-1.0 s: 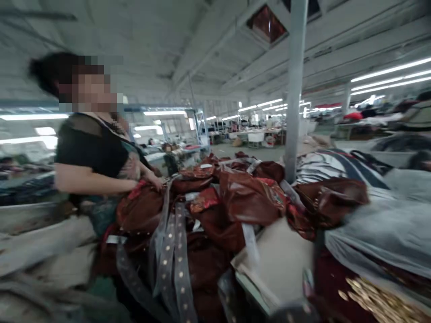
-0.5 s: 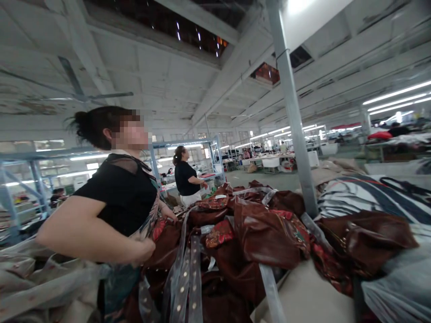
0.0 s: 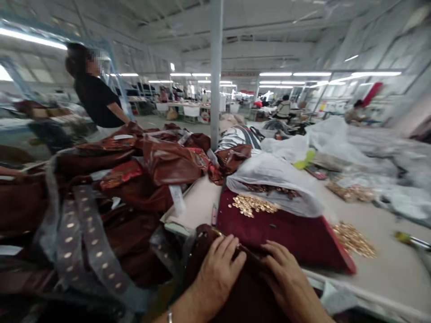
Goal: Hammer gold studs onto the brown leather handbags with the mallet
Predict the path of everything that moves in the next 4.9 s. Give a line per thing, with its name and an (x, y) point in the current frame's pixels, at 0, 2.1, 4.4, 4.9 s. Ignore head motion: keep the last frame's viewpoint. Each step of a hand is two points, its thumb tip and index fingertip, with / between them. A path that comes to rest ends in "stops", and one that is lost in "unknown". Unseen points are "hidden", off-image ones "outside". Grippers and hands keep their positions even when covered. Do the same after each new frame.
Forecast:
brown leather handbag: (239, 283) (290, 298) outside outside
left hand: (236, 262)/(245, 254) (252, 287)/(238, 282) outside unknown
right hand: (269, 268)/(262, 266) (346, 254)/(342, 249) outside (273, 241)/(269, 235)

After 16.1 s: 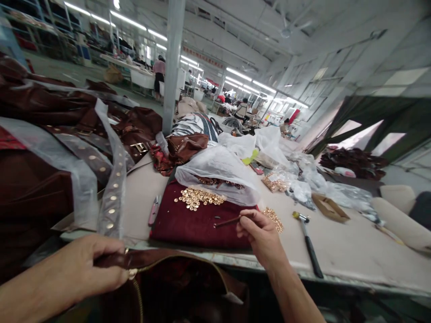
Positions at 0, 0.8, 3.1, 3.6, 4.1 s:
brown leather handbag: (178, 289) outside hidden hidden hidden
thin brown leather strip: (230, 221) (143, 297) hidden hidden hidden
left hand: (123, 272)/(108, 282) (103, 310)/(84, 317) unknown
right hand: (240, 217)/(238, 216) (152, 295)/(169, 287) unknown

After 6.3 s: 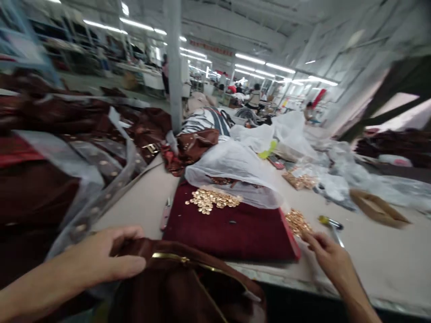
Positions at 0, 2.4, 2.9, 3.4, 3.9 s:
brown leather handbag: hidden outside outside (243, 314) outside

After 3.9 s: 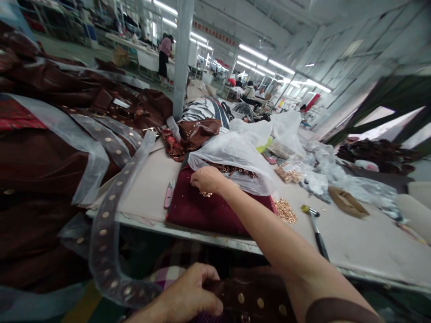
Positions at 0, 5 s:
left hand: (215, 312)/(216, 290) (110, 117)/(111, 115)

